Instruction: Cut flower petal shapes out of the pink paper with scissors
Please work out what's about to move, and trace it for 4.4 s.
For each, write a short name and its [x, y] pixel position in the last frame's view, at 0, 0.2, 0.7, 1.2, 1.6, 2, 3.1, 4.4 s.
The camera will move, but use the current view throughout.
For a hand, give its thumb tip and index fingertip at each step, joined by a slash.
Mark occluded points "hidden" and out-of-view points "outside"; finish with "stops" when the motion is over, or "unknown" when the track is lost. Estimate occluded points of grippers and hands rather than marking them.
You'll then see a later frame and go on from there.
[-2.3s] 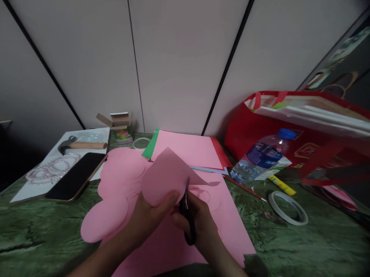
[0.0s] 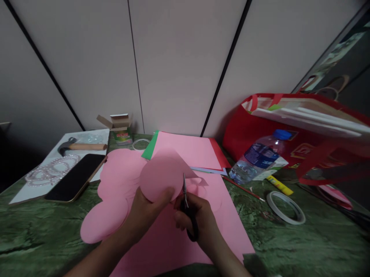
left hand: [171, 188]/[171, 192] [170, 187]/[170, 192] [169, 183]/[170, 187] [173, 191]/[170, 188] [174, 190]/[170, 194] [173, 190]/[169, 191] [170, 188]/[169, 195] [171, 183]/[168, 182]
right hand: [170, 215]/[176, 212] [170, 214]/[177, 213] [167, 217]/[174, 214] [168, 216]/[178, 210] [169, 216]/[177, 209] [169, 216]/[177, 208] [169, 214]/[177, 211] [164, 220]/[172, 214]

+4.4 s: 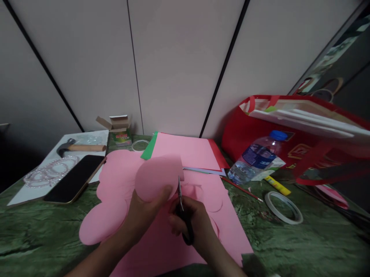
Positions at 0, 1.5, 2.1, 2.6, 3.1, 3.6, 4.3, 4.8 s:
round pink paper petal: [158, 178] [163, 178] [163, 176] [160, 178] [165, 182] [164, 181] [164, 179] [164, 177]
left hand: [170, 184]/[167, 183] [170, 189]/[167, 186] [169, 186]/[166, 195] [169, 186]/[169, 184] [174, 192]/[172, 185] [173, 191]/[172, 187] [171, 190]/[171, 195] [170, 188]/[168, 197]
right hand: [163, 221]/[171, 215] [168, 217]/[174, 210] [168, 215]/[175, 212] [163, 219]/[173, 214] [168, 217]/[179, 210] [168, 218]/[176, 210] [169, 215]/[176, 211] [170, 214]/[176, 211]

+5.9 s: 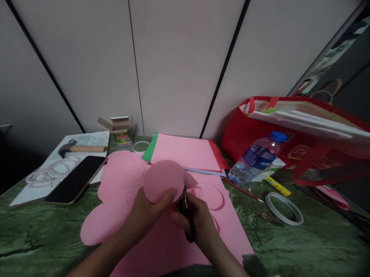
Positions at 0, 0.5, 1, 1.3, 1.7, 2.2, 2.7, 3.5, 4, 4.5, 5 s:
left hand: [173, 190]/[172, 191] [175, 192]/[175, 191] [173, 192]/[174, 191] [172, 190]/[172, 192] [170, 189]/[169, 199] [170, 188]/[166, 201] [171, 189]/[169, 200] [172, 191]/[168, 202] [171, 190]/[168, 203] [170, 188]/[159, 204] [169, 187]/[159, 202]
right hand: [168, 218]/[175, 210] [169, 214]/[178, 209] [169, 216]/[176, 210] [170, 215]/[176, 210] [170, 213]/[177, 211] [170, 215]/[177, 210] [170, 217]/[178, 207] [172, 214]/[178, 208] [174, 211]/[177, 208] stops

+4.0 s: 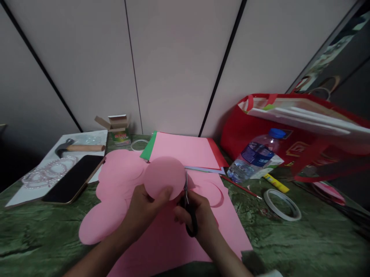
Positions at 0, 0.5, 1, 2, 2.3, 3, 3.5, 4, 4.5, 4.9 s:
black-handled scissors: [187, 201] [187, 200] [188, 200] [190, 199] [186, 200] [179, 204] [192, 194] [193, 193] [175, 210] [185, 202]
round pink paper petal: [165, 178] [165, 175] [167, 175] [169, 174] [163, 166] [107, 147] [118, 161] stops
irregular pink paper piece: hidden hidden hidden hidden hidden [147, 197] [147, 197] [154, 179] [161, 163] [164, 168]
left hand: [170, 189]/[167, 201] [168, 187]/[158, 202] [167, 185]/[157, 200] [166, 181]/[158, 198] [162, 174]/[166, 186] [111, 150]/[125, 154] [136, 156]/[138, 157] unknown
right hand: [173, 209]/[176, 206] [173, 209]/[177, 207] [172, 209]/[177, 203] [177, 203]/[181, 204] [172, 203]/[176, 202] [169, 198]/[172, 194] [181, 188]/[184, 193] [183, 186]/[185, 187] [159, 221]/[166, 208] [168, 206]/[174, 200]

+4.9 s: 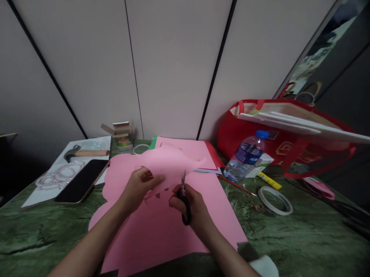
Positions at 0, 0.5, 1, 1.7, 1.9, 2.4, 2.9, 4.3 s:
irregular pink paper piece: [165, 167] [167, 170] [166, 174] stops
left hand: [165, 176]/[155, 183] [170, 185]/[163, 206] [173, 190]/[164, 209] [172, 193]/[167, 207] [173, 192]/[169, 206] [174, 193]/[170, 208] [175, 193]/[171, 207] [173, 195]/[165, 213]
right hand: [169, 199]/[174, 194] [172, 198]/[176, 197] [169, 205]/[176, 200] [170, 203]/[178, 202] [170, 203]/[177, 203] [171, 203]/[177, 203] [173, 206]/[177, 203] [169, 206]/[181, 201]

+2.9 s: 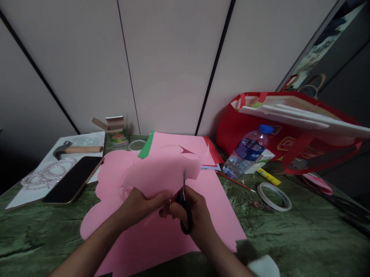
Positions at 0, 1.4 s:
left hand: [172, 194]/[167, 210] [169, 196]/[160, 216]

